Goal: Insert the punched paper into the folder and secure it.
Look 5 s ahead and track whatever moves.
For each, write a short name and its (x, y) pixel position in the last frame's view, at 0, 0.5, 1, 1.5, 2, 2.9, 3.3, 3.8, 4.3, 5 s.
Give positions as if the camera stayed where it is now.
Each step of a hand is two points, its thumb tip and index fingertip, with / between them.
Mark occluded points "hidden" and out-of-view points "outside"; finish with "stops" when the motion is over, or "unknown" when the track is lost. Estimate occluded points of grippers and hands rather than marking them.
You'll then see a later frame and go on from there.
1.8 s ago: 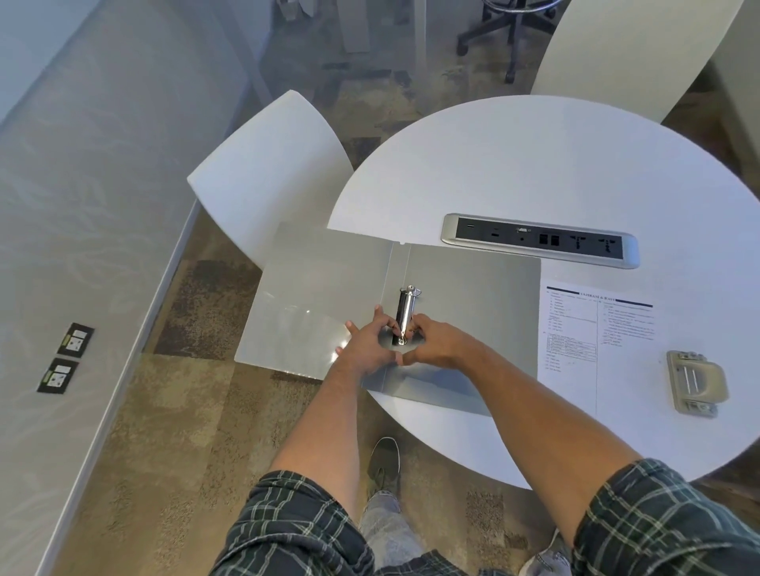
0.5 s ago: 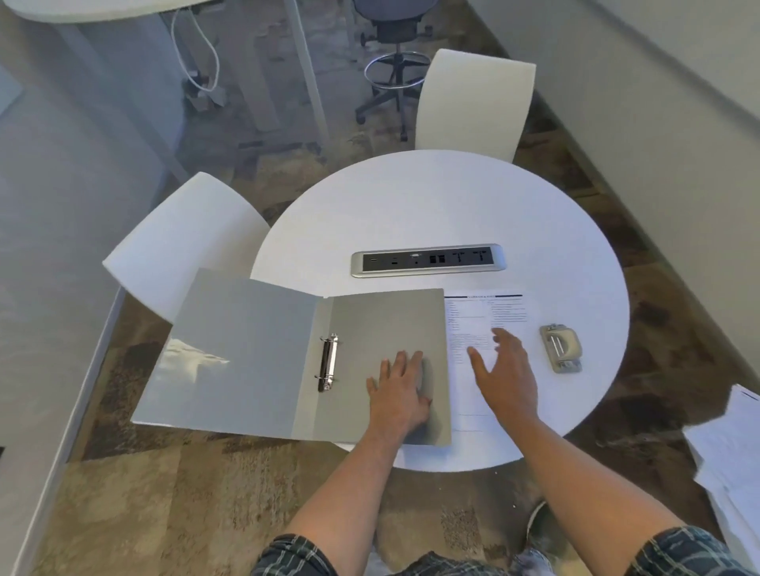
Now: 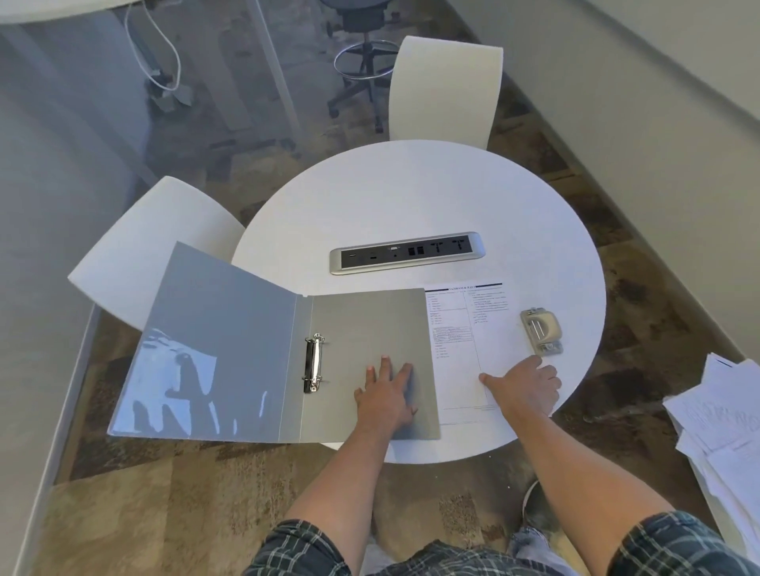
gray ring binder: (297, 362) (295, 362) (295, 363) (295, 363) (279, 356) stops
punched printed paper sheets: (471, 350) (473, 349) (472, 346) (500, 266) (398, 326) (358, 333) (379, 363) (375, 364) (372, 364) (365, 366)
left hand: (413, 406)/(407, 363) (413, 407)/(407, 363) (413, 407)/(408, 363) (415, 396)/(407, 367) (358, 326)/(366, 335) (408, 347)/(402, 338) (386, 372)/(381, 368) (336, 364)/(334, 363) (322, 350)/(319, 358) (317, 340)/(315, 346)
right hand: (481, 375)/(537, 366) (484, 377)/(535, 365) (513, 342)/(518, 340) (557, 298)/(554, 300) (452, 332)/(451, 335) (381, 332)/(370, 326) (408, 365)/(398, 345) (397, 361)/(391, 341) (402, 359)/(405, 347) (393, 375)/(395, 372)

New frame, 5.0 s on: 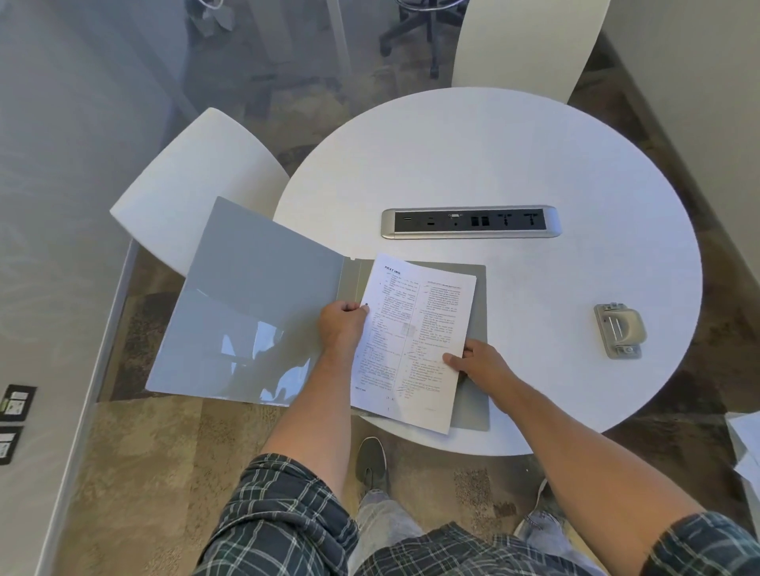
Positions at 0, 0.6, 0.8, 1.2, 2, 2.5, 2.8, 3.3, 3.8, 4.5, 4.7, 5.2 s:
gray ring binder: (321, 315) (321, 315) (321, 315) (321, 315) (321, 315) (321, 315) (321, 315) (321, 315) (321, 315) (386, 338) stops
punched printed paper sheets: (413, 342) (416, 339) (415, 338) (413, 336) (414, 338) (414, 339) (414, 338) (421, 336) (420, 337) (472, 341) stops
left hand: (366, 310)/(364, 316) (371, 309)/(367, 310) (369, 309)/(365, 312) (368, 311)/(365, 311) (349, 315)/(354, 315) (360, 342)/(360, 348) (358, 343)/(359, 347) (358, 349)/(360, 345) (370, 345)/(362, 347) (422, 361)/(413, 365) (425, 362)/(416, 363) (409, 362)/(412, 370)
right hand: (444, 356)/(446, 353) (450, 350)/(450, 350) (450, 348)/(448, 348) (450, 348)/(448, 350) (445, 356)/(445, 347) (444, 358)/(446, 348) (445, 357)/(447, 349) (447, 354)/(456, 344) (451, 361)/(465, 348) (499, 373)/(532, 353) (491, 376)/(504, 339) (433, 385)/(424, 345)

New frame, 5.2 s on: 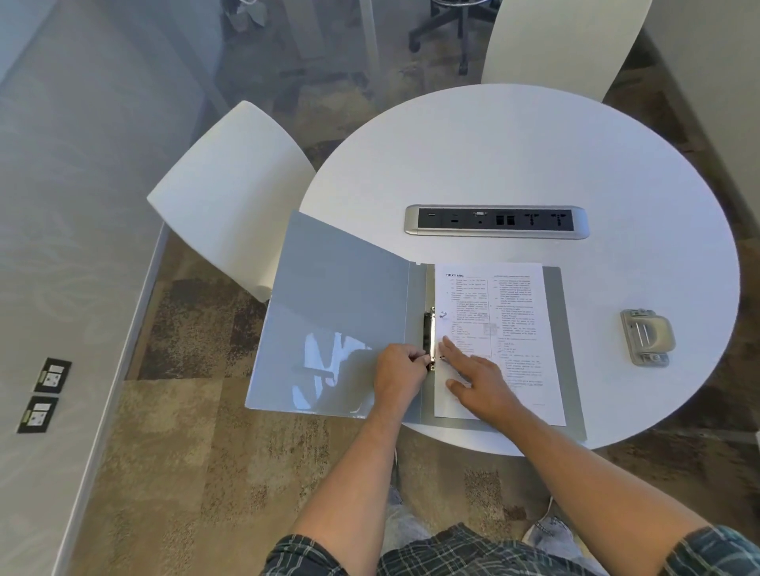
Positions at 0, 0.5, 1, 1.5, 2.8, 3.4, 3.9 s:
left hand: (427, 357)/(430, 365) (426, 359)/(425, 362) (427, 362)/(423, 363) (431, 340)/(426, 354) (425, 349)/(426, 340) (440, 340)/(440, 337) (445, 357)/(451, 356)
right hand: (450, 382)/(442, 341) (442, 404)/(442, 342) (437, 405)/(438, 342) (436, 406)/(437, 340) (437, 408)/(437, 341) (439, 407)/(442, 339) (447, 405)/(437, 341)

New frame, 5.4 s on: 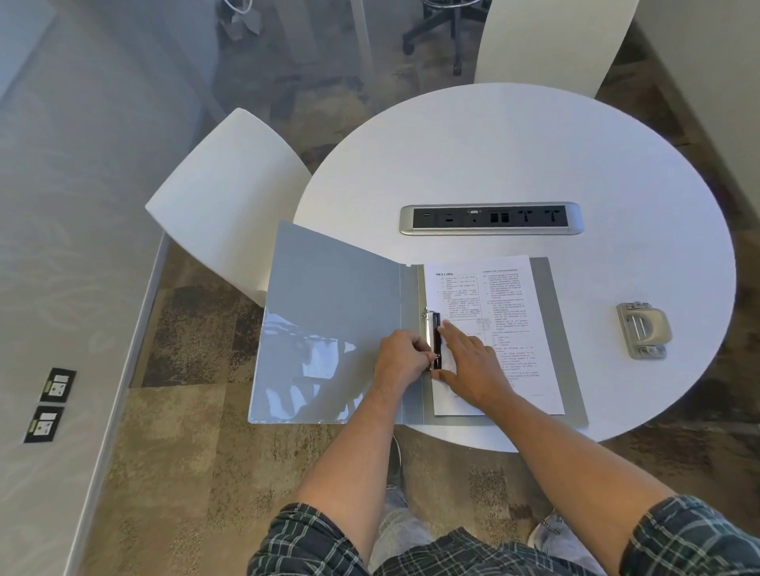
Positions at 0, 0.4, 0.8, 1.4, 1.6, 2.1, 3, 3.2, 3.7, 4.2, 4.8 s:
gray ring binder: (410, 329) (413, 326) (410, 324) (415, 323) (414, 324) (413, 325) (414, 330) (413, 332) (423, 343) stops
punched printed paper sheets: (488, 334) (492, 333) (488, 333) (490, 336) (490, 336) (490, 336) (482, 337) (479, 338) (414, 332) (395, 338) (439, 316)
left hand: (433, 357)/(431, 355) (439, 354)/(432, 352) (448, 344)/(428, 348) (437, 347)/(436, 343) (429, 343)/(431, 343) (449, 333)/(436, 344) (432, 347)/(419, 336) (437, 346)/(422, 338) (414, 291)/(376, 294) (370, 330)/(369, 328) (465, 309)/(463, 312)
right hand: (433, 373)/(443, 328) (430, 370)/(441, 342) (442, 359)/(445, 341) (446, 361)/(449, 347) (446, 353)/(447, 351) (433, 351)/(436, 351) (503, 352)/(541, 347) (498, 343)/(512, 343) (398, 342)/(397, 342) (403, 341)/(393, 333) (453, 328)/(444, 317)

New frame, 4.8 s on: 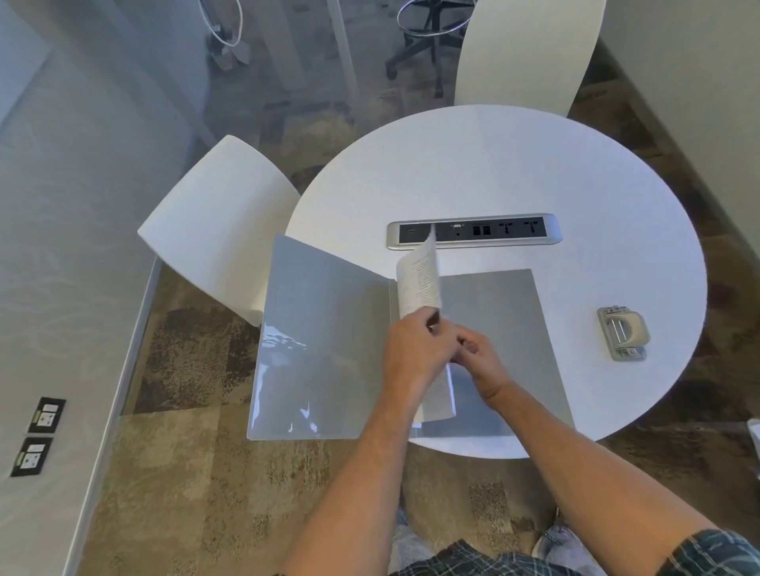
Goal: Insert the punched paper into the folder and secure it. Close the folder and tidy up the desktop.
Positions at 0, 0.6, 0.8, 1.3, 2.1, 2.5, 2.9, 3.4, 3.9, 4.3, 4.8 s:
gray ring binder: (398, 348) (398, 348) (402, 343) (401, 345) (402, 338) (401, 340) (400, 342) (399, 340) (400, 349) (399, 349) (421, 348)
punched printed paper sheets: (425, 327) (481, 353) (478, 353) (476, 349) stops
left hand: (448, 318)/(447, 321) (444, 338)/(441, 341) (412, 349)/(414, 351) (410, 354)/(408, 350) (430, 347)/(434, 351) (424, 354)/(423, 360) (425, 362)/(424, 368) (426, 360)/(424, 365) (362, 266)/(332, 222) (303, 282)/(269, 280) (418, 267)/(415, 274)
right hand: (438, 337)/(430, 328) (517, 349)/(516, 348) (516, 350)/(526, 346) (420, 386)/(419, 351) (436, 359)/(438, 336) (428, 384)/(428, 353) (428, 375)/(430, 343) (429, 371)/(430, 342) (435, 372)/(435, 337) (444, 372)/(443, 331) (462, 320)/(455, 304)

